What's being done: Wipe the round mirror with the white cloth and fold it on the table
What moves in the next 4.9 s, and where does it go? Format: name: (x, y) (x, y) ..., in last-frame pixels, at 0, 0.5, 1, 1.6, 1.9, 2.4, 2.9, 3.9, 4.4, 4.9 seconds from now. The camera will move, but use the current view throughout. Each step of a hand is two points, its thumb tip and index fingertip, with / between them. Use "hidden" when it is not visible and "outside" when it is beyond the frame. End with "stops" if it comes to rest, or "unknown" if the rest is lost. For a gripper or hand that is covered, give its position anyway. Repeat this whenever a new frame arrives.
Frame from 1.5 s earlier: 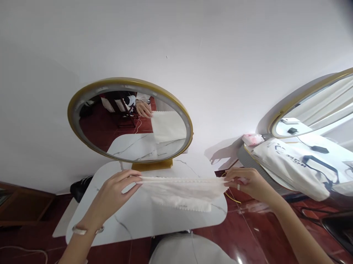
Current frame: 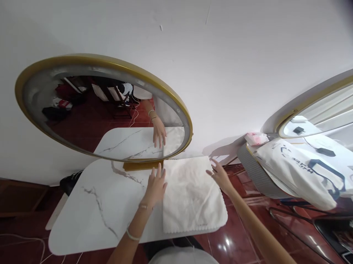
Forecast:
white cloth with scalloped edges: (191, 194) (191, 196) (189, 182) (193, 178) (193, 175) (192, 176) (193, 185) (187, 197) (165, 202) (164, 199)
left hand: (165, 182)/(168, 172) (181, 170)/(173, 161) (184, 162)/(186, 156) (189, 159)/(188, 152) (189, 176)/(187, 165) (188, 188)/(186, 174) (187, 199)/(184, 184) (190, 196)/(189, 182) (148, 174)/(149, 170) (170, 179)/(172, 169)
right hand: (207, 171)/(210, 162) (191, 168)/(192, 160) (189, 158)/(190, 152) (192, 158)/(193, 151) (197, 167)/(201, 159) (198, 174)/(201, 163) (199, 192)/(201, 179) (193, 207)/(194, 192) (172, 210)/(173, 194) (171, 211)/(173, 194)

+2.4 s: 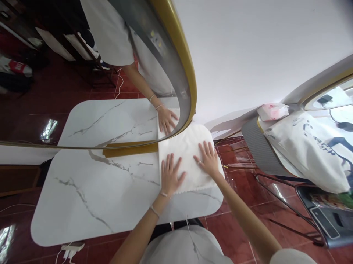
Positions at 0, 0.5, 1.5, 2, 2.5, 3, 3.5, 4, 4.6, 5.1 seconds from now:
white cloth with scalloped edges: (188, 160) (189, 170) (182, 183) (158, 190) (156, 187) (128, 194) (133, 193) (114, 198) (84, 204) (93, 187)
left hand: (184, 172)/(181, 159) (182, 184)/(179, 170) (186, 181)/(185, 168) (134, 162)/(136, 156) (162, 165)/(165, 154) (140, 165)/(141, 152) (160, 166)/(160, 153) (143, 169)/(143, 155) (109, 174)/(110, 161) (98, 167)/(93, 154)
right hand: (195, 156)/(199, 144) (196, 176)/(199, 163) (189, 191)/(190, 178) (166, 196)/(166, 182) (165, 196)/(166, 182) (135, 211)/(135, 192) (135, 212)/(138, 191) unknown

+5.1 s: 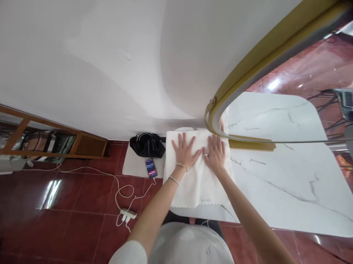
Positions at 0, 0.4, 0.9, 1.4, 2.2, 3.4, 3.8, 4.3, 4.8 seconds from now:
white cloth with scalloped edges: (197, 168) (197, 158) (199, 156) (194, 164) (194, 159) (238, 185) (242, 193) hidden outside
left hand: (200, 150)/(195, 136) (195, 140)/(191, 130) (195, 135)/(193, 126) (181, 163)/(176, 150) (182, 157)/(177, 145) (214, 160)/(213, 152) (244, 166)/(250, 166) unknown
right hand: (204, 148)/(209, 136) (200, 139)/(204, 130) (196, 132)/(198, 125) (185, 163)/(187, 150) (187, 165)/(189, 151) (230, 196)/(231, 180) (218, 202)/(222, 187) unknown

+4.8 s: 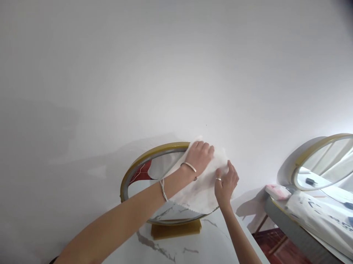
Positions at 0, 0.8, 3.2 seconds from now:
white cloth with scalloped edges: (200, 178) (201, 180) (168, 181)
left hand: (211, 155)/(211, 149) (221, 160)/(222, 160) (147, 183)/(132, 172)

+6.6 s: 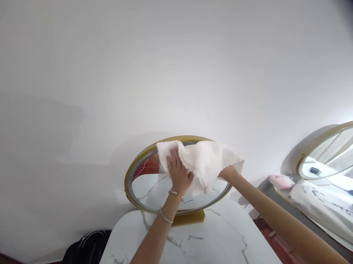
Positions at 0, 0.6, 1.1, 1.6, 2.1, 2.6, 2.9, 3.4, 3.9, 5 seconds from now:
white cloth with scalloped edges: (201, 163) (205, 216) (216, 156) (239, 199) (235, 261) outside outside outside outside (272, 248)
left hand: (195, 166)/(183, 150) (187, 213)/(192, 201) (207, 154)/(206, 144) (222, 195)/(233, 188) (215, 262)/(224, 247) outside outside outside outside (216, 245)/(211, 244)

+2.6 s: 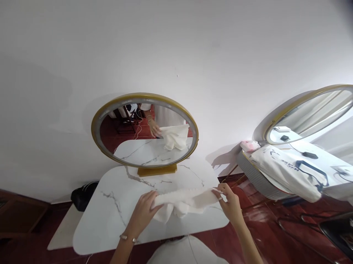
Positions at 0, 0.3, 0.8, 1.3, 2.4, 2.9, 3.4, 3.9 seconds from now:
white cloth with scalloped edges: (183, 202) (181, 204) (178, 209) (176, 208) (199, 179) (213, 224) (198, 204) (197, 207)
left hand: (163, 203)/(160, 200) (152, 206)/(154, 202) (145, 215)/(146, 213) (140, 212)/(140, 214) (157, 178)/(156, 178) (166, 208)/(165, 208) (174, 179)/(177, 176) (172, 179)/(174, 178)
right hand: (215, 190)/(216, 191) (214, 195)/(214, 196) (214, 210)/(212, 212) (213, 210)/(212, 212) (248, 174)/(243, 168) (262, 200)/(262, 202) (209, 171)/(208, 168) (213, 181)/(211, 177)

